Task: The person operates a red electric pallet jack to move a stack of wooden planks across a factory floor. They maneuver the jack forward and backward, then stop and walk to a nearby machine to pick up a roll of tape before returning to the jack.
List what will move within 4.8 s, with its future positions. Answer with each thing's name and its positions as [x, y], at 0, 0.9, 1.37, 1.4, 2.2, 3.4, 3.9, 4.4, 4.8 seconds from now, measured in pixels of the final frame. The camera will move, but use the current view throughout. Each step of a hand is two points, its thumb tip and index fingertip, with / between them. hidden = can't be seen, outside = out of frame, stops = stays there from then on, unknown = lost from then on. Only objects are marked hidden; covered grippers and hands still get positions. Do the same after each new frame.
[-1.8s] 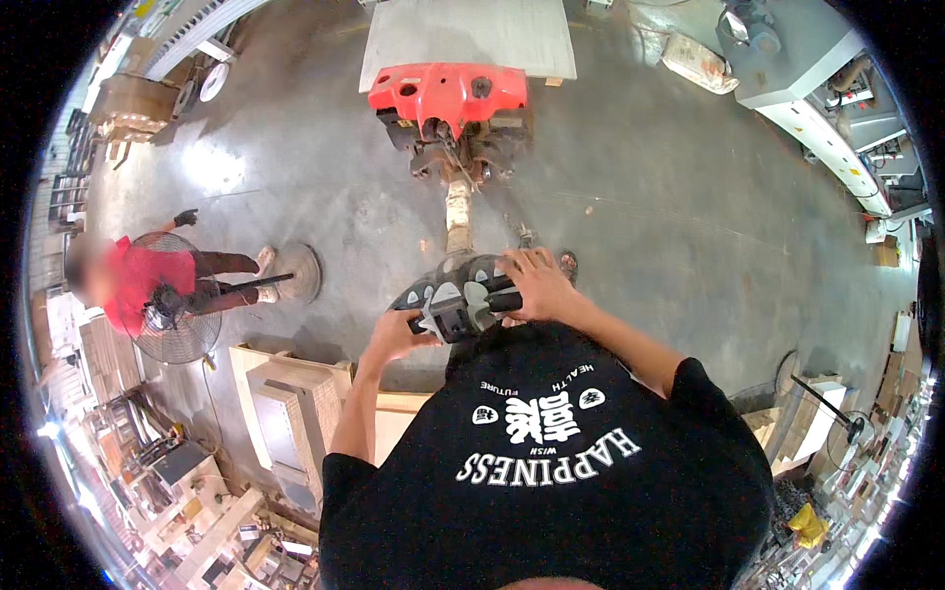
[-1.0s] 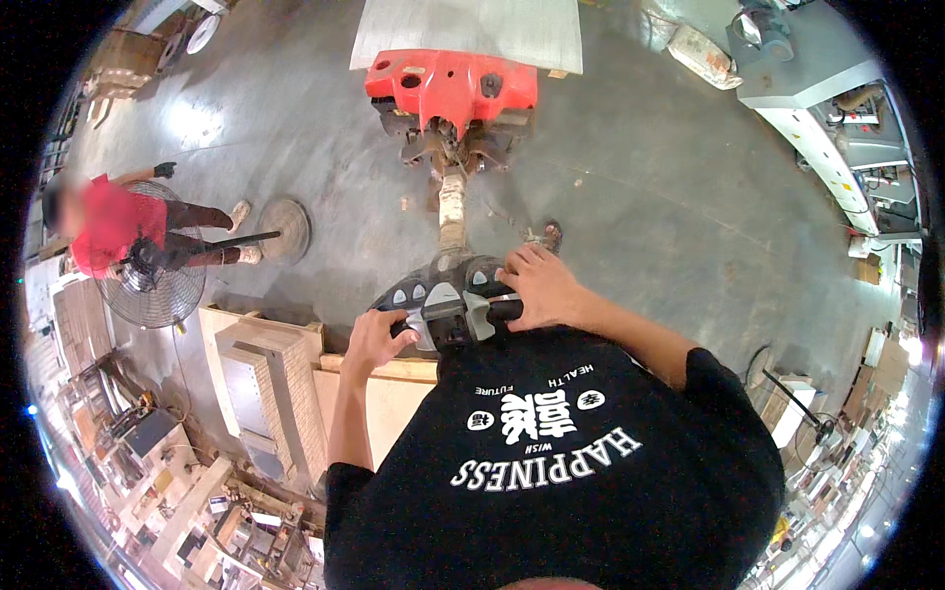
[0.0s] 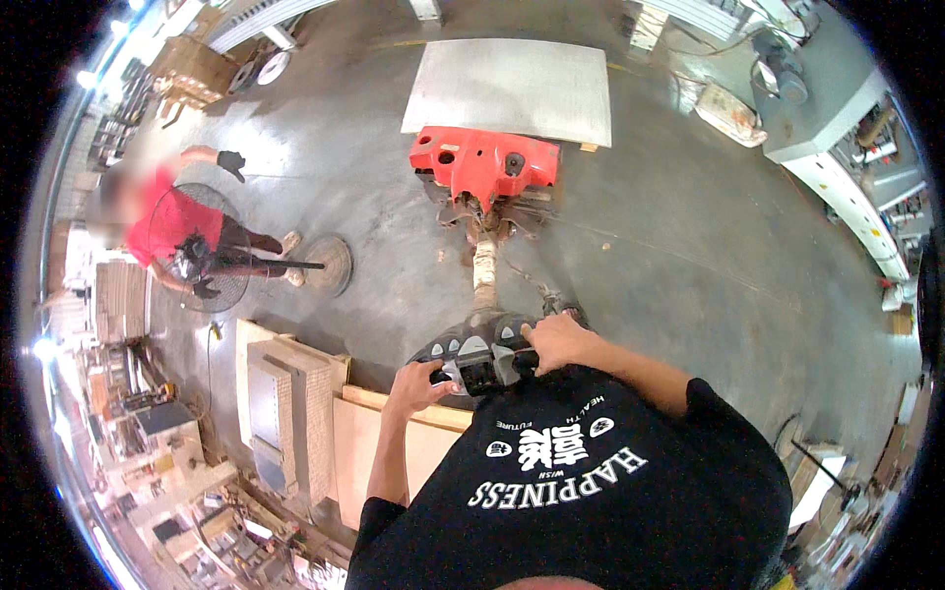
red electric pallet jack: [484, 170] [464, 175] [468, 184] [445, 182] [453, 226] [510, 312] [474, 310] [459, 341] [447, 342]
left hand: [462, 391]/[437, 366] [467, 414]/[454, 394] [460, 412]/[448, 397] [455, 415]/[444, 400] [478, 494]/[467, 478] [622, 434]/[609, 444] [578, 324]/[570, 332] [533, 376]/[532, 385] [513, 380]/[511, 400]
right hand: [542, 374]/[531, 332] [533, 384]/[526, 361] [517, 386]/[513, 359] [513, 389]/[510, 366] [546, 467]/[521, 432] [683, 343]/[681, 298] [761, 366]/[768, 350] [757, 364]/[760, 347] [770, 359]/[774, 345]

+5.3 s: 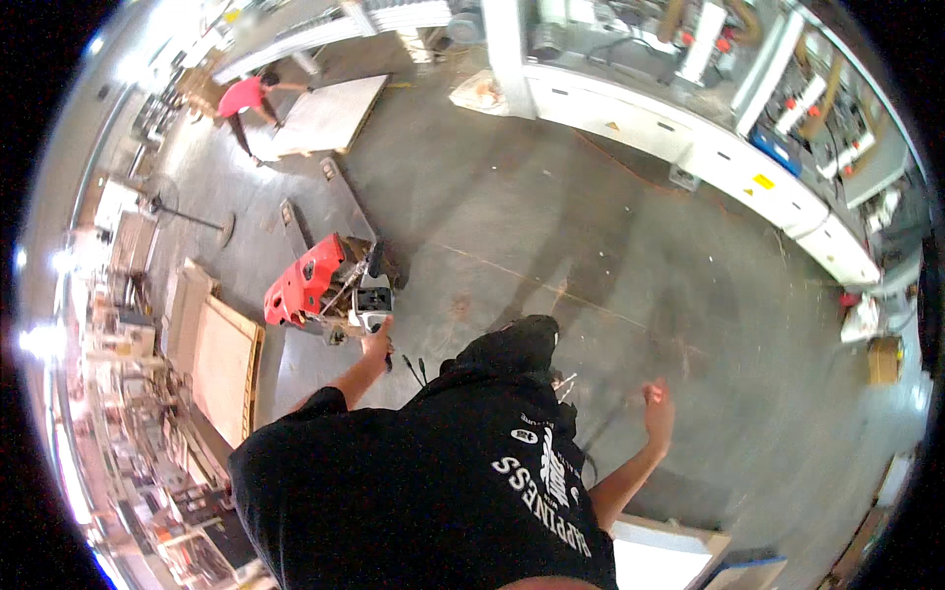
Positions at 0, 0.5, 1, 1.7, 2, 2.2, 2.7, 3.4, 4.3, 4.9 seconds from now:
red electric pallet jack: [317, 280] [350, 294] [421, 244] [517, 182] [562, 188] [571, 190] [578, 193] [464, 263] [441, 332] [508, 351]
left hand: [388, 318]/[384, 339] [397, 288]/[395, 311] [454, 235]/[458, 262] [536, 185]/[535, 215] [577, 192]/[582, 222] [584, 196]/[588, 226] [593, 200]/[597, 231] [564, 230]/[560, 254] [519, 284]/[518, 315] [573, 290]/[571, 318]
right hand: [645, 392]/[653, 380] [600, 302]/[601, 296] [581, 442]/[580, 446] [625, 383]/[623, 385] [618, 354]/[620, 369] [632, 378]/[624, 385] [672, 389]/[666, 393] [773, 344]/[771, 343] [699, 458]/[696, 457] [829, 309]/[824, 307]

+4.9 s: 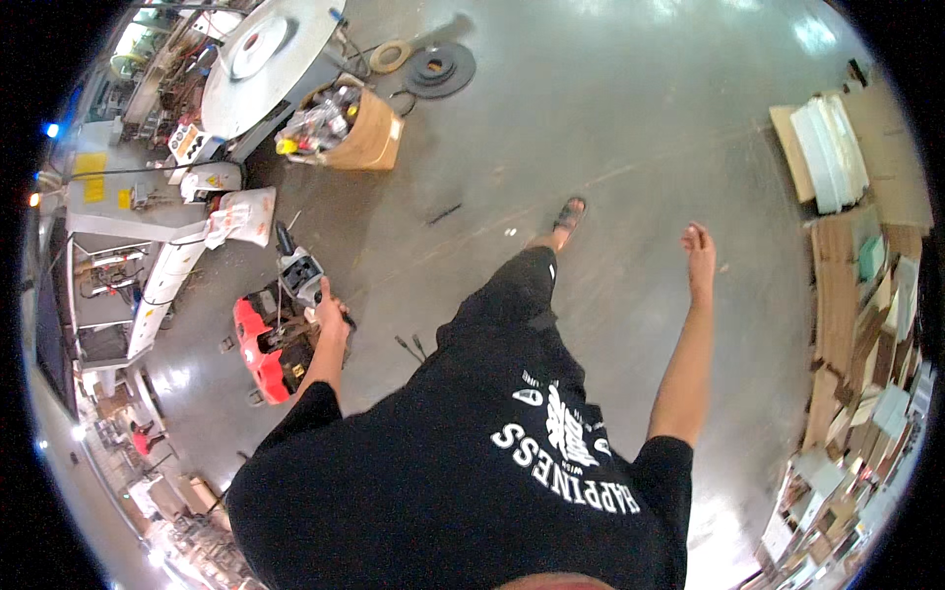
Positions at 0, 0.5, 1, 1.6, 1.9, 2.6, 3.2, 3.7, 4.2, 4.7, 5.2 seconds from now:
red electric pallet jack: [272, 342] [281, 362] [305, 324] [360, 296] [368, 253] [389, 183] [451, 23] outside outside outside outside
left hand: [321, 278]/[329, 301] [356, 288]/[365, 315] [393, 231]/[401, 255] [478, 180]/[484, 202] [466, 126]/[476, 149] [468, 49]/[484, 67] [469, 10]/[488, 27] outside outside outside outside
right hand: [687, 232]/[685, 230] [606, 408]/[609, 408] [648, 329]/[645, 331] [692, 271]/[689, 272] [645, 341]/[640, 345] [725, 148]/[721, 150] [640, 284]/[633, 289] [689, 131]/[689, 139] [708, 130]/[704, 135] [641, 194]/[637, 199] [761, 104]/[756, 106]

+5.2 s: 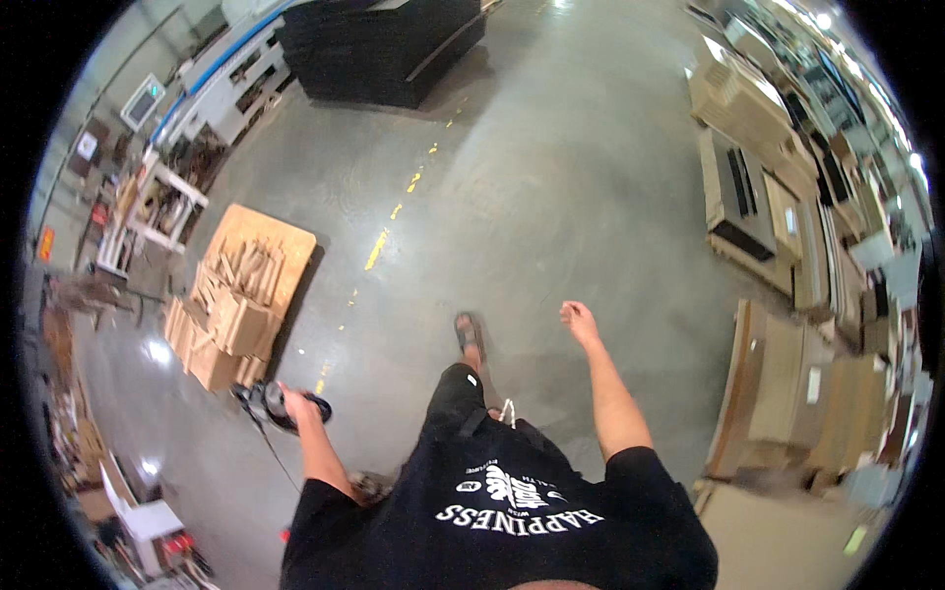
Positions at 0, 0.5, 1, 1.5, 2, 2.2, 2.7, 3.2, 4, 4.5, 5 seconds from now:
red electric pallet jack: [272, 404] [334, 520] [271, 332] [317, 292] [391, 301] [407, 308] [368, 317] [357, 304] [334, 316] [316, 334] [296, 355]
left hand: [277, 380]/[296, 393] [313, 367]/[331, 380] [422, 235]/[426, 260] [523, 313]/[505, 338] [583, 317]/[592, 350] [597, 318]/[612, 351] [602, 308]/[621, 340] [549, 232]/[587, 257] [395, 169]/[438, 167] [395, 205]/[433, 208] [408, 275]/[446, 280]
right hand: [564, 308]/[562, 309] [620, 425]/[622, 420] [579, 340]/[578, 341] [592, 263]/[592, 257] [622, 220]/[603, 229] [647, 225]/[628, 225] [676, 399]/[679, 398] [613, 431]/[609, 433] [612, 417]/[612, 417] [631, 380]/[629, 376] [634, 335]/[637, 340]

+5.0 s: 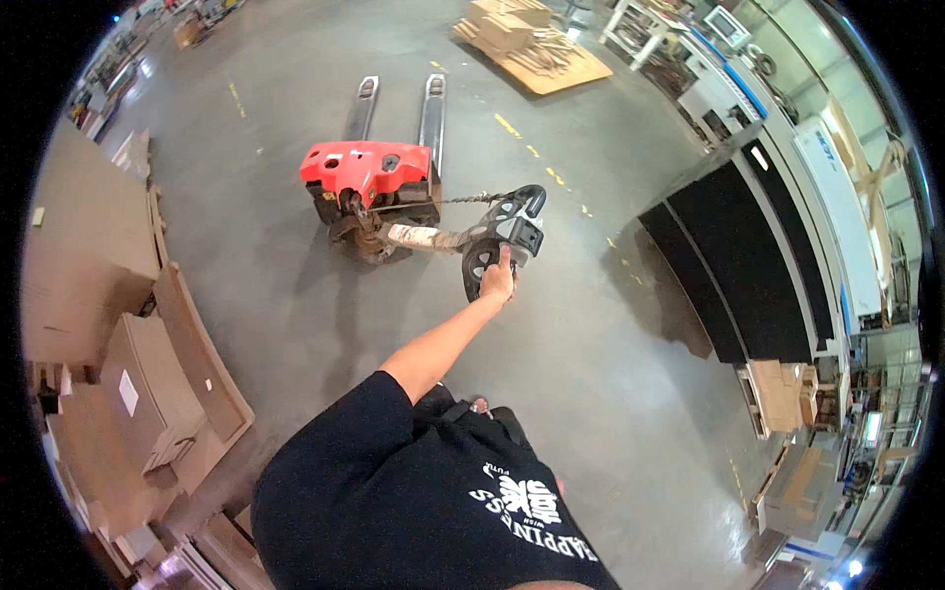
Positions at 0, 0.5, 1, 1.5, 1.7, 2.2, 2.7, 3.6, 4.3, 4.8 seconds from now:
red electric pallet jack: [369, 174] [349, 148] [356, 146] [378, 151] [385, 155] [370, 181] [373, 186] [435, 115] [475, 117] [482, 131]
left hand: [503, 246]/[513, 282] [390, 228]/[384, 254] [335, 273]/[330, 292] [422, 278]/[421, 300] [470, 254]/[469, 283] [455, 317]/[462, 362] [465, 343]/[469, 383] [462, 258]/[450, 280] [337, 204]/[328, 216] [407, 280]/[384, 294]
right hand: [547, 470]/[543, 475] [576, 387]/[575, 389] [504, 282]/[511, 275] [487, 212]/[489, 211] [518, 196]/[516, 189] [495, 234]/[492, 226] [503, 236]/[508, 247] [542, 193]/[548, 205] [395, 243]/[400, 253] [508, 316]/[518, 308]

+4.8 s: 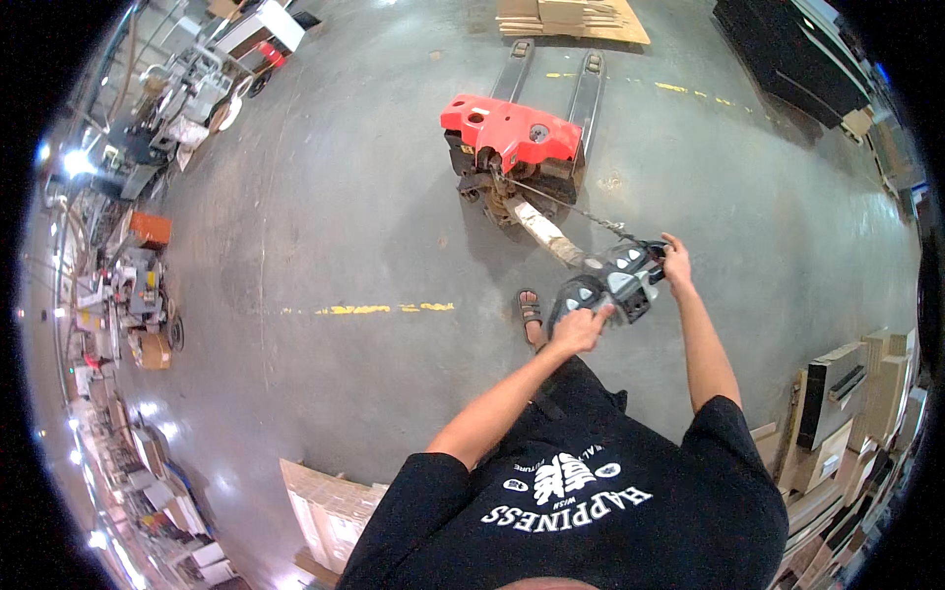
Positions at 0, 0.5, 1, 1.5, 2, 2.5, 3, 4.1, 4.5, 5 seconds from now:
red electric pallet jack: [511, 137] [504, 163] [510, 162] [553, 134] [559, 90] [592, 103] [623, 150] [643, 192] [674, 183] [698, 157]
left hand: [617, 305]/[598, 331] [645, 339]/[643, 376] [649, 346]/[645, 382] [593, 371]/[573, 390] [410, 224]/[402, 223] [415, 173]/[416, 156] [425, 134]/[433, 114] [480, 135]/[503, 121] [517, 121]/[530, 112] [572, 175]/[571, 168]
right hand: [676, 248]/[673, 236] [693, 253]/[686, 244] [697, 263]/[691, 255] [668, 329]/[665, 320] [467, 262]/[486, 253] [445, 249]/[464, 243] [405, 211]/[424, 212] [430, 199]/[451, 208] [472, 188]/[494, 195] [568, 249]/[591, 259]

